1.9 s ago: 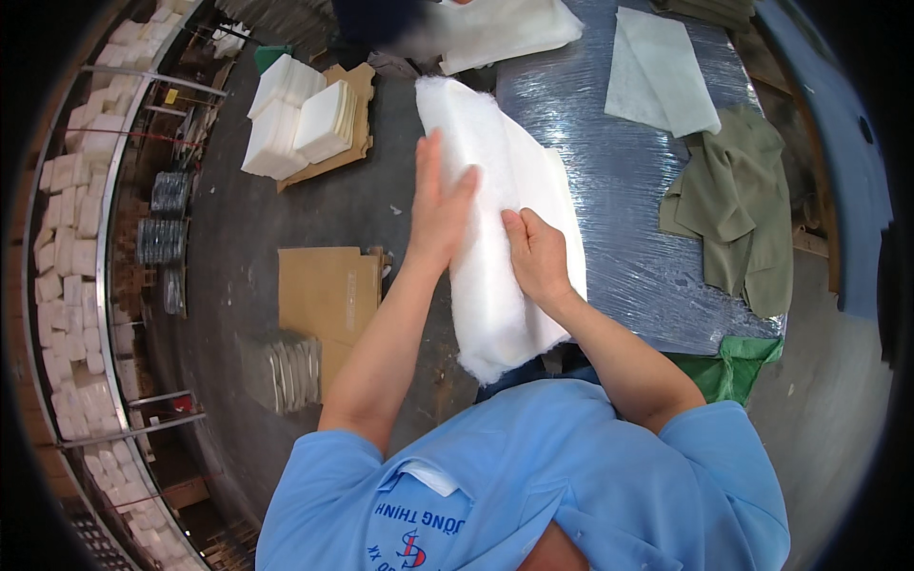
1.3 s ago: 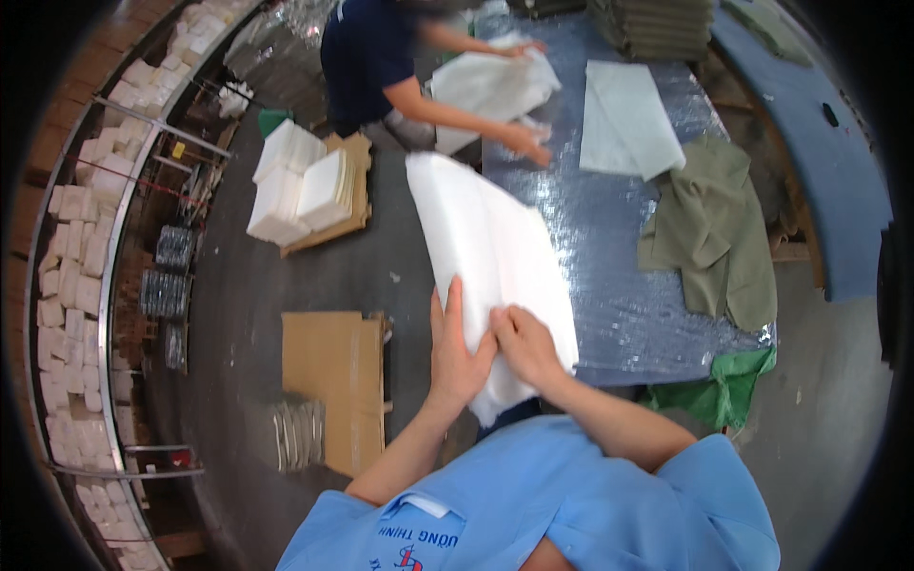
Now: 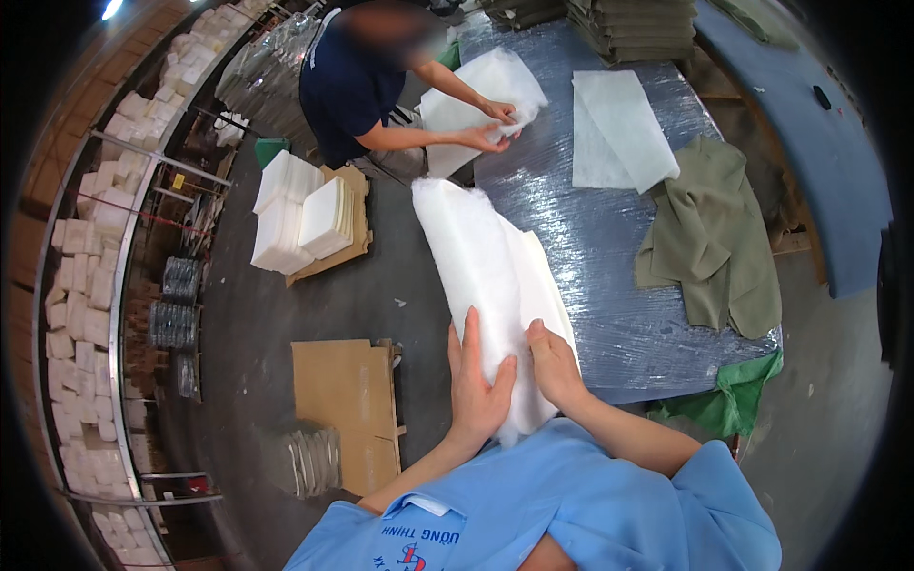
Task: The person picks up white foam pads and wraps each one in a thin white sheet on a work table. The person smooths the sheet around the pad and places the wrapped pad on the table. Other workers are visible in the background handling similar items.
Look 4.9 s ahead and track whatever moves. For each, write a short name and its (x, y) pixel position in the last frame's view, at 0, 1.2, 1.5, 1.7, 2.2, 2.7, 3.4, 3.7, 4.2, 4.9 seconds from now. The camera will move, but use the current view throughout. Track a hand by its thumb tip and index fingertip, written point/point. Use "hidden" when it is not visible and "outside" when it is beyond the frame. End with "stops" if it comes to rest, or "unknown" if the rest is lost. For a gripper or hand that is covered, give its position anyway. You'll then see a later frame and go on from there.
white foam pad wrapped in thin white sheet: (497, 300) (492, 312) (495, 311) (498, 305) (492, 312) (492, 306) (488, 309) (483, 311) (478, 313) (477, 320)
left hand: (507, 361)/(469, 312) (494, 369)/(453, 316) (500, 369)/(460, 315) (500, 365)/(462, 308) (478, 314)/(438, 265) (477, 318)/(441, 268) (479, 316)/(452, 268) (433, 250)/(399, 227) (447, 248)/(425, 206) unknown
right hand: (526, 324)/(525, 352) (530, 330)/(538, 337) (528, 305)/(526, 314) (498, 308)/(508, 329) (540, 305)/(545, 324) (476, 280)/(488, 299) (466, 233)/(472, 253) (462, 240)/(472, 256) (499, 239)/(503, 244) (484, 240)/(485, 249)

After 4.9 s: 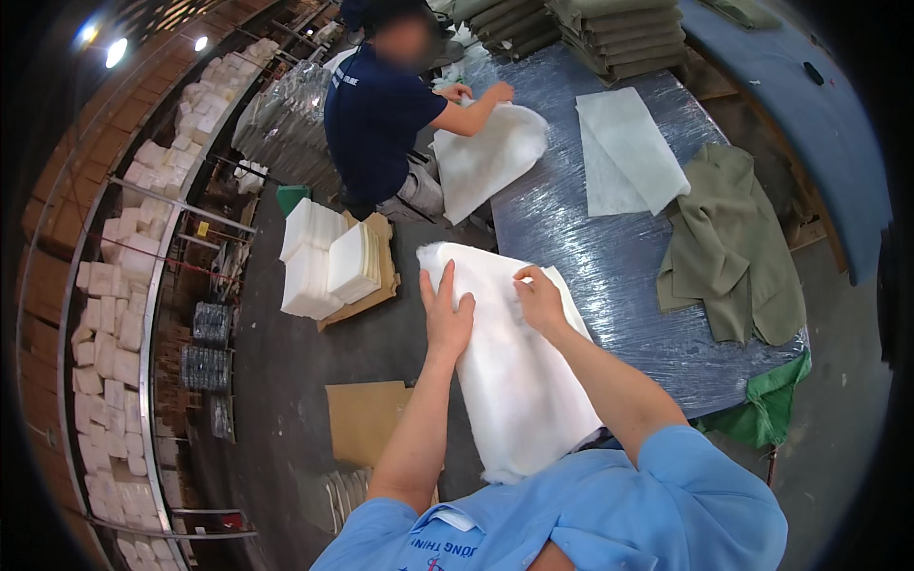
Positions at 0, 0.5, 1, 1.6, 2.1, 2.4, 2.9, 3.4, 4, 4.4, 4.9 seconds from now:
right hand: (512, 278)/(514, 286) (533, 299)/(536, 314) (499, 330)/(509, 340) (537, 328)/(548, 335) (543, 342)/(554, 348) (522, 376)/(530, 374) (503, 344)/(517, 351) (502, 351)/(512, 351) (524, 353)/(530, 348) (525, 348)/(534, 344) (528, 319)/(531, 315)

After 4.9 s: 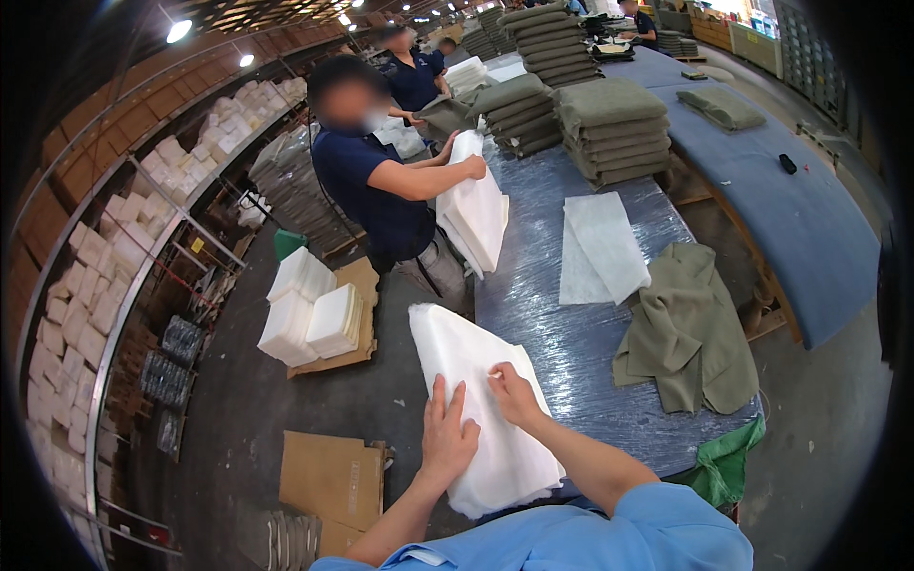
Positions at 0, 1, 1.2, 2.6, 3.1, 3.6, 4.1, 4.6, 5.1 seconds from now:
left hand: (470, 422)/(462, 385) (482, 417)/(472, 380) (493, 412)/(480, 373) (478, 413)/(469, 375) (479, 436)/(466, 394) (477, 440)/(467, 401) (477, 442)/(468, 407) (482, 439)/(473, 405) (485, 438)/(475, 404)
right hand: (490, 381)/(494, 379) (488, 376)/(489, 370) (514, 373)/(512, 374) (499, 427)/(499, 423) (501, 437)/(495, 420) (482, 412)/(483, 405) (491, 439)/(490, 433) (488, 422)/(489, 419) (507, 429)/(507, 426)

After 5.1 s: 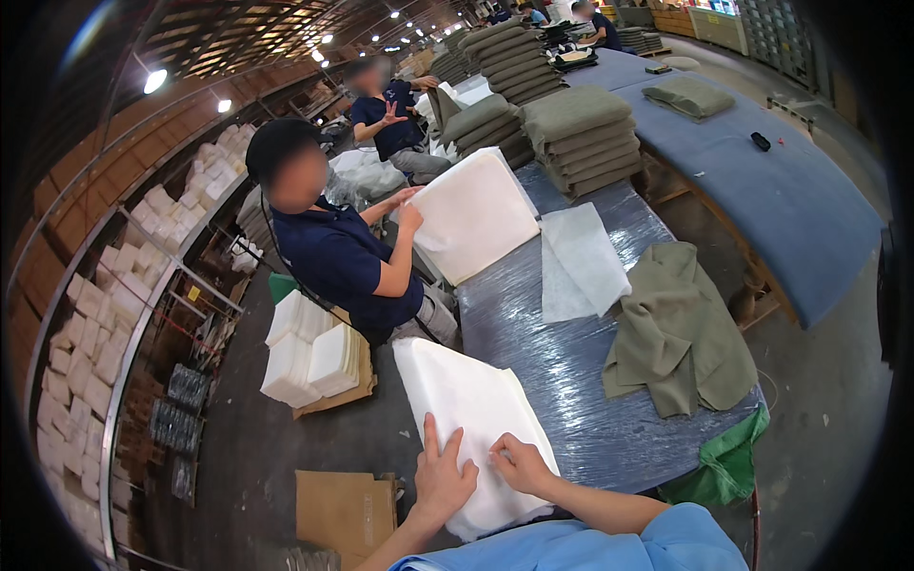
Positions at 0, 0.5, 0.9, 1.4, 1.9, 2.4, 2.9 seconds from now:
left hand: (470, 466)/(458, 435) (470, 463)/(458, 432) (467, 466)/(454, 434) (472, 462)/(460, 429) (477, 476)/(471, 439) stops
right hand: (493, 456)/(493, 452) (480, 475)/(481, 466) (482, 472)/(483, 471) (485, 474)/(482, 460) (487, 473)/(489, 468) (491, 472)/(495, 472) (511, 445)/(512, 440)

